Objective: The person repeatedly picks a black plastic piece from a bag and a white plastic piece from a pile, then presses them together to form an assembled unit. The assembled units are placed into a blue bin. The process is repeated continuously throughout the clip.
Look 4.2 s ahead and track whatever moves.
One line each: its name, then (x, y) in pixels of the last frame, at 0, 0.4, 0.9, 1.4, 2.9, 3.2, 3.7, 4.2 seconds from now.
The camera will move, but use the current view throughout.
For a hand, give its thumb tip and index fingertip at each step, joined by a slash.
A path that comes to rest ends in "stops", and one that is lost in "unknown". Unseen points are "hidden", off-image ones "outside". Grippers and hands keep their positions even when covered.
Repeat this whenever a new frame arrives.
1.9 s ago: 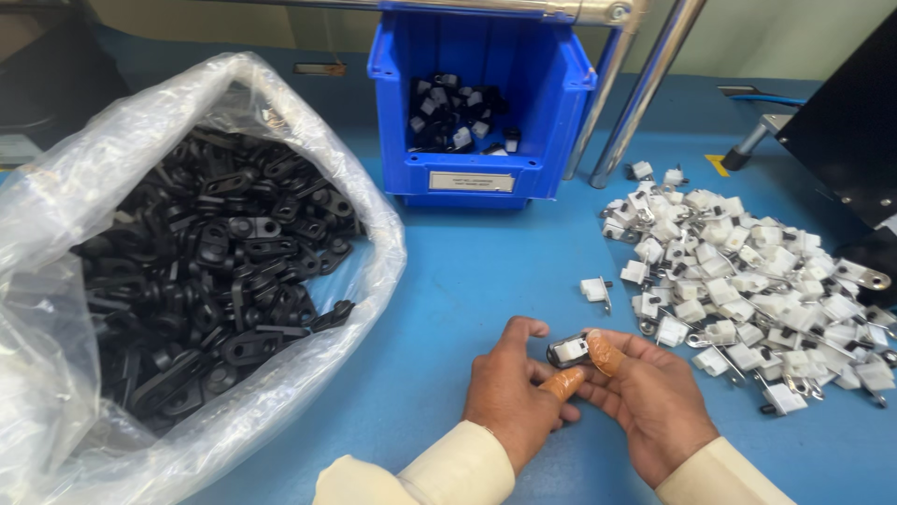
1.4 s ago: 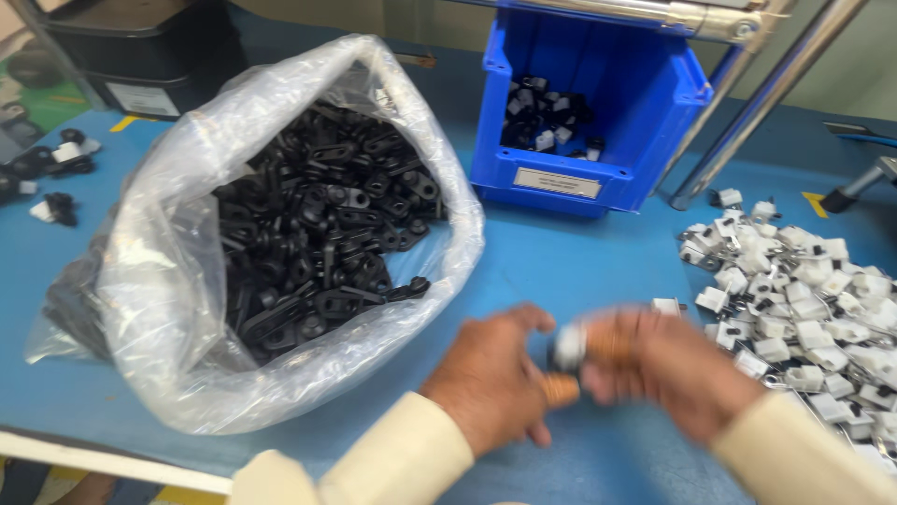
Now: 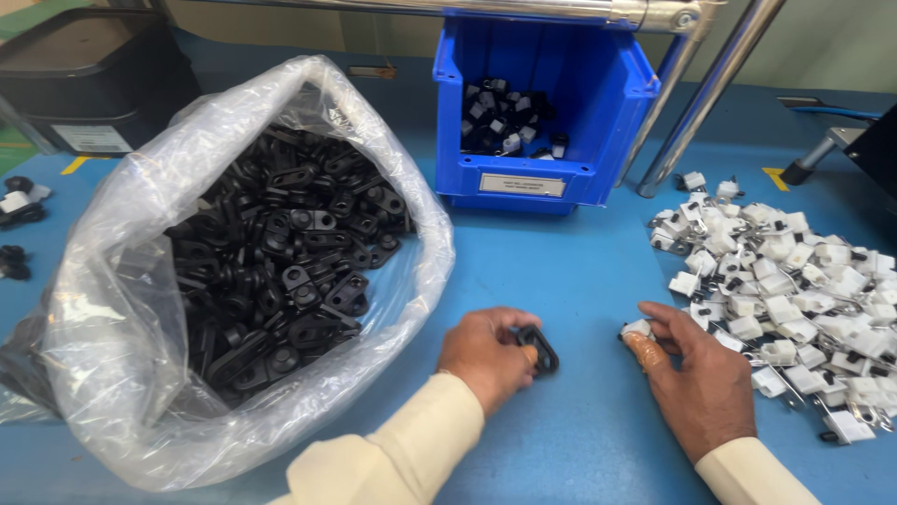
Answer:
black oval plastic piece: (537, 348) (556, 355) (587, 374) hidden (563, 370) stops
white plastic piece with metal tab: (636, 331) (626, 329) (608, 360) (589, 364) (571, 357) stops
left hand: (530, 353)/(537, 323) (538, 356)/(548, 335) (582, 361)/(578, 350) (562, 374)/(542, 372) (549, 390)/(547, 393) (569, 376)/(545, 394) (552, 364)/(549, 384) (562, 379)/(551, 389)
right hand: (631, 341)/(645, 312) (620, 340)/(631, 316) (605, 372)/(611, 347) (582, 371)/(597, 347) (571, 360)/(564, 340) (566, 355)/(557, 339) (568, 358)/(555, 335) (564, 344)/(556, 348)

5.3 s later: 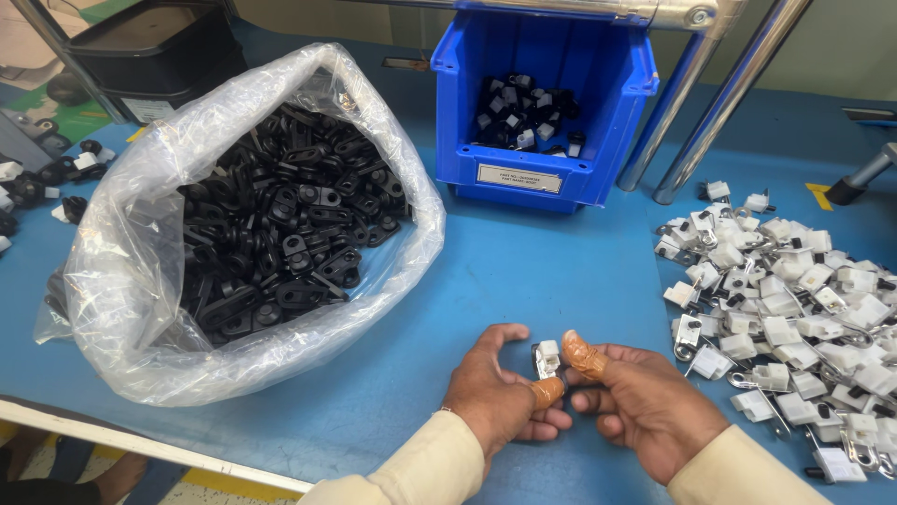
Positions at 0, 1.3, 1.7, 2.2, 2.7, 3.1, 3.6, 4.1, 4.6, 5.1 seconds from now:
black oval plastic piece: (540, 363) (561, 355) (561, 355) (569, 373) (592, 361) (592, 371) (597, 372) (604, 365) (608, 356) (600, 352)
white plastic piece with metal tab: (548, 358) (556, 348) (554, 348) (566, 369) (600, 355) (598, 367) (604, 369) (609, 366) (612, 349) (603, 345)
left hand: (551, 382)/(531, 352) (567, 362)/(546, 339) (568, 355)/(546, 343) (574, 369)/(569, 361) (584, 357)/(578, 368) (590, 369)/(580, 380) (598, 377)/(583, 380) (606, 371)/(596, 374) (610, 361)/(602, 367) (604, 344)/(593, 365)
right hand: (574, 342)/(574, 372) (598, 349)/(581, 369) (598, 352)/(576, 369) (596, 363)/(594, 370) (617, 354)/(602, 367) (622, 347)/(607, 374) (635, 339)/(615, 363) (633, 349)/(623, 362) (635, 351)/(619, 367) (628, 373)/(612, 363)

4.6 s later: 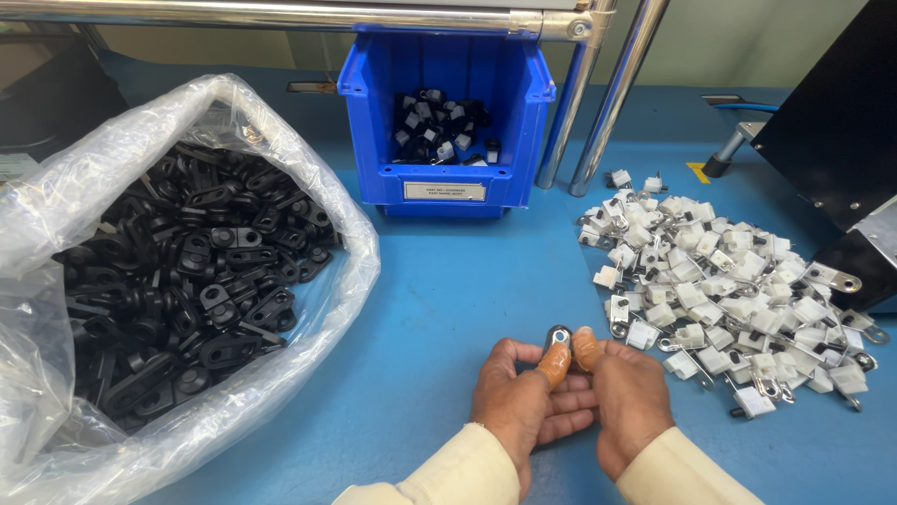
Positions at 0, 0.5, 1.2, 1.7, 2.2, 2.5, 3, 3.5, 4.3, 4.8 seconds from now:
black oval plastic piece: (556, 346) (549, 345) (554, 357) (558, 353) (561, 368) (545, 371) (490, 244) hidden hidden hidden
white plastic piece with metal tab: (559, 339) (551, 338) (558, 354) (558, 347) (566, 362) (555, 365) (504, 240) hidden hidden hidden
left hand: (559, 352)/(553, 359) (551, 336)/(545, 358) (560, 358)/(548, 366) (551, 353)/(550, 366) (559, 361)/(552, 371) (560, 384)/(544, 362) (477, 347)/(457, 321) (341, 312)/(340, 296) (447, 386)/(453, 374) (305, 293)/(316, 278)
right hand: (579, 336)/(568, 354) (577, 359)/(561, 352) (577, 355)/(566, 354) (575, 359)/(576, 347) (576, 361)/(567, 348) (583, 358)/(574, 358) (528, 234)/(518, 231) (636, 371)/(640, 346) (586, 354)/(595, 325) (582, 350)/(602, 325)

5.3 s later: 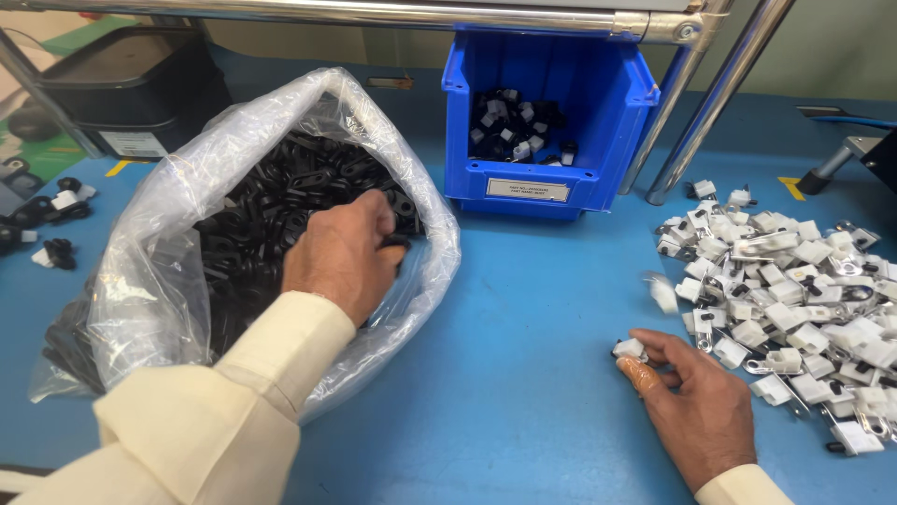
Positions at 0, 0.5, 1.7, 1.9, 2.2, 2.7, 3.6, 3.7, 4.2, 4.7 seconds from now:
white plastic piece with metal tab: (629, 349) (614, 340) (606, 361) (604, 365) (596, 372) (594, 368) (583, 351) (582, 351) (586, 348) (585, 362)
black oval plastic piece: (395, 241) (553, 368) (593, 382) (587, 378) hidden hidden (587, 377) (585, 375) (579, 370) (574, 364)
left hand: (393, 259)/(383, 235) (549, 345)/(532, 349) (567, 365)/(563, 366) (563, 364)/(565, 364) (561, 362)/(560, 357) (573, 372)/(560, 361) (585, 365)/(573, 386) (572, 360)/(574, 381) (583, 376)/(552, 352) (600, 382)/(585, 352)
right hand: (623, 365)/(638, 331) (608, 351)/(616, 335) (601, 372)/(614, 345) (598, 377)/(612, 352) (594, 387)/(601, 354) (586, 376)/(590, 349) (585, 353)/(577, 341) (583, 351)/(577, 339) (579, 353)/(581, 335) (583, 345)/(585, 357)

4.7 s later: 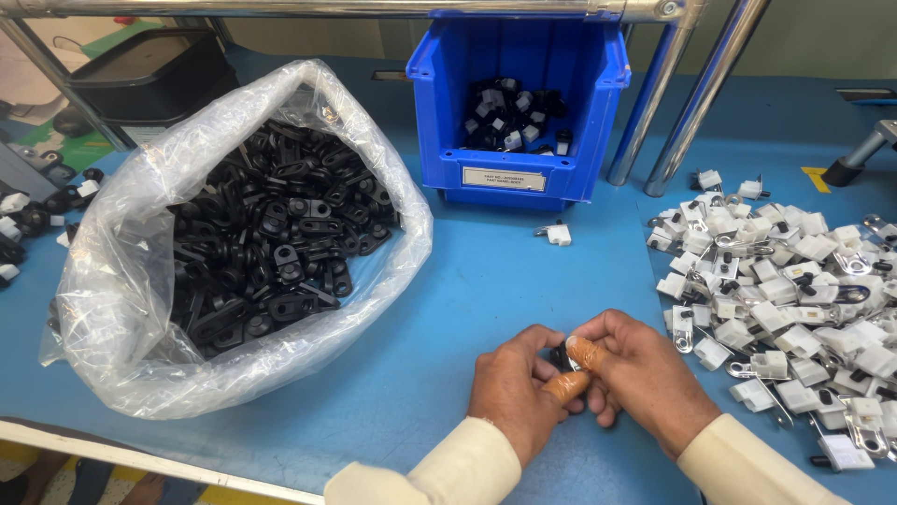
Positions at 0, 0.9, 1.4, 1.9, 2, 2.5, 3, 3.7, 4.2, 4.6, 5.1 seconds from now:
white plastic piece with metal tab: (572, 356) (573, 345) (550, 348) (561, 345) (560, 345) (543, 354) (560, 347) (553, 343) (571, 378) (588, 356) (588, 348)
black oval plastic piece: (561, 358) (567, 358) (539, 351) (553, 352) (552, 352) (534, 358) (554, 348) (546, 345) (561, 379) (582, 357) (584, 350)
left hand: (582, 377)/(571, 346) (577, 357)/(570, 384) (557, 365)/(548, 373) (565, 369)/(562, 339) (568, 368)/(565, 342) (556, 375)/(543, 348) (570, 367)/(554, 335) (565, 362)/(542, 336) (573, 369)/(565, 360) (572, 350)/(568, 358) (577, 371)/(572, 362)
right hand: (573, 339)/(576, 352) (573, 335)/(575, 349) (592, 333)/(578, 362) (582, 340)/(581, 368) (584, 343)/(583, 370) (573, 378)/(564, 357) (587, 361)/(577, 375) (591, 355)/(580, 376) (583, 368)/(582, 378) (627, 332)/(596, 358) (610, 334)/(596, 356)

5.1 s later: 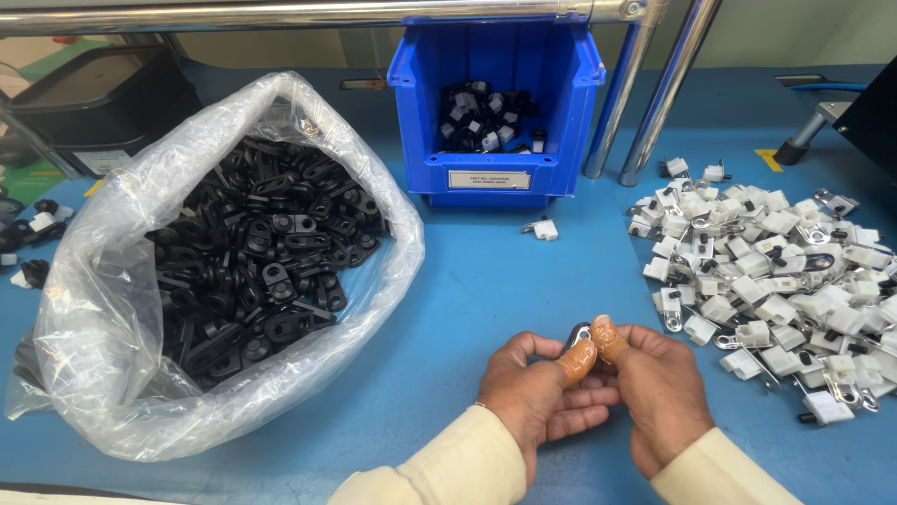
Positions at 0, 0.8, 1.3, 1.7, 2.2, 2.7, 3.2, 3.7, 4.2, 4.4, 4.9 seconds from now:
white plastic piece with metal tab: (582, 338) (586, 341) (580, 336) (577, 333) (586, 342) (562, 351) (500, 306) hidden hidden hidden hidden
black oval plastic piece: (577, 341) (581, 345) (564, 342) (575, 339) (579, 348) (554, 362) (497, 319) hidden hidden hidden hidden
white plastic piece with metal tab: (544, 229) (544, 229) (544, 229) (544, 229) (544, 229) (544, 229) (544, 229) (544, 229) (516, 307) (520, 321) (508, 382)
left hand: (574, 362)/(568, 354) (578, 356)/(571, 355) (566, 330)/(562, 353) (566, 337)/(563, 347) (584, 373)/(555, 331) (545, 373)/(539, 362) (483, 328)/(473, 320) (424, 325)/(419, 316) (336, 237)/(334, 233) (321, 243)/(327, 237) (329, 258)/(327, 245)
right hand: (601, 322)/(589, 345) (611, 315)/(597, 340) (607, 311)/(586, 345) (595, 332)/(574, 347) (611, 335)/(594, 345) (587, 338)/(571, 343) (534, 299)/(524, 312) (553, 201)/(558, 197) (537, 326)/(533, 314) (537, 336)/(532, 295) (526, 406)/(512, 371)

